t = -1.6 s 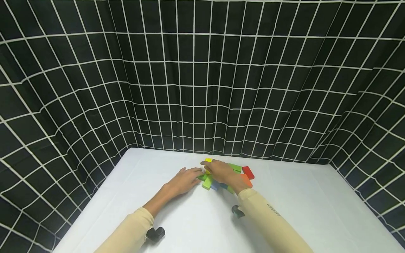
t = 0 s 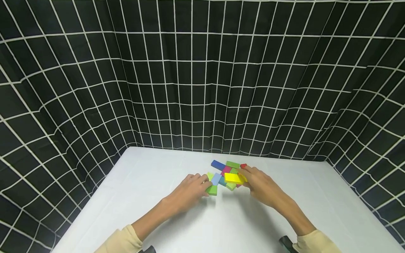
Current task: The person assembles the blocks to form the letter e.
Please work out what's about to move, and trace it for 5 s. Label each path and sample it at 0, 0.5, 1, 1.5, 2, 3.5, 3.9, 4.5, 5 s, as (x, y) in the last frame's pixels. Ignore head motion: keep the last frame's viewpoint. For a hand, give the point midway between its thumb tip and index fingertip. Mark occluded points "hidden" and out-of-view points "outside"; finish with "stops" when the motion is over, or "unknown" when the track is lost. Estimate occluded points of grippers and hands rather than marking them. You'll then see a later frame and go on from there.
long yellow block: (236, 179) (247, 203) (249, 214) (247, 215) stops
green block: (211, 190) (219, 203) (228, 212) (229, 213) (230, 212) (228, 216) (229, 215) (227, 214) (226, 212)
left hand: (214, 191) (223, 205) (231, 214) (232, 215) (234, 215) (232, 219) (232, 218) (238, 231) (239, 234)
right hand: (245, 180) (258, 206) (259, 218) (257, 219) (249, 218) (246, 222) (246, 221) (251, 219) (255, 219)

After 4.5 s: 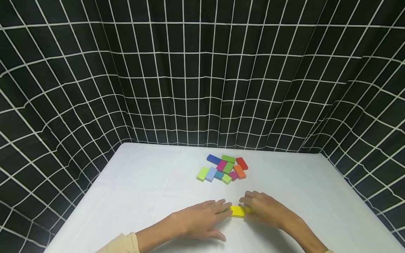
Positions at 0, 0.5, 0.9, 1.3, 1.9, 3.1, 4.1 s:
right hand: (247, 212) (250, 213) (249, 206) (248, 194) (243, 173) (224, 178) (241, 175)

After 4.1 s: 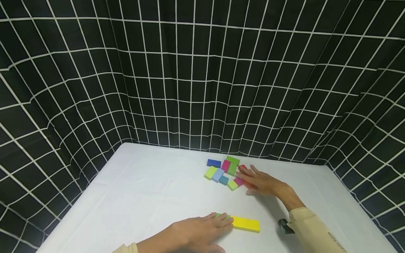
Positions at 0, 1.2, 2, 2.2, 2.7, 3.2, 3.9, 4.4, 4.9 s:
orange block: (247, 183) hidden (250, 179) (252, 181) (258, 194) (254, 206) stops
right hand: (244, 183) (240, 177) (253, 183) (256, 182) (261, 195) (254, 206) (253, 211) stops

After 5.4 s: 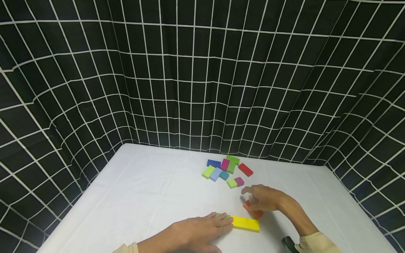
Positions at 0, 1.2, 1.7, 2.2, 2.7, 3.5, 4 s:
red block: (246, 169) (245, 170) (245, 171) (243, 178) (233, 195) (234, 199) (234, 199)
right hand: (249, 204) (249, 172) (250, 173) (246, 180) (236, 196) (238, 200) (238, 200)

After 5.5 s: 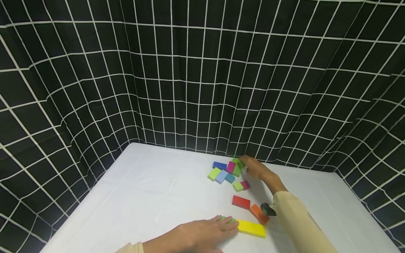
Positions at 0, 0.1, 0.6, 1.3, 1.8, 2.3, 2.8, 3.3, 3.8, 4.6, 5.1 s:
green block: (239, 162) (238, 162) (246, 166) (243, 172) (220, 195) (222, 199) stops
right hand: (247, 166) (248, 168) (254, 172) (248, 174) (228, 194) (230, 198) (231, 199) (230, 199) (229, 200) (224, 182) (225, 183)

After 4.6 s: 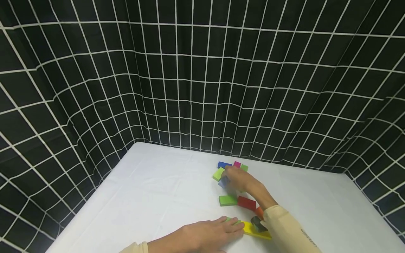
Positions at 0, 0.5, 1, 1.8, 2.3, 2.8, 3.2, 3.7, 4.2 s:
orange block: (261, 214) (261, 214) (261, 214) (261, 214) (261, 214) (261, 214) (261, 214) (270, 219) (269, 216)
light blue block: (224, 181) (225, 183) (211, 200) (214, 210) stops
left hand: (243, 248) (242, 248) (241, 247) (241, 247) (241, 247) (237, 228) (217, 219) stops
right hand: (228, 183) (230, 184) (215, 201) (217, 212) (218, 209) (230, 193) (244, 209) (262, 228) (263, 226)

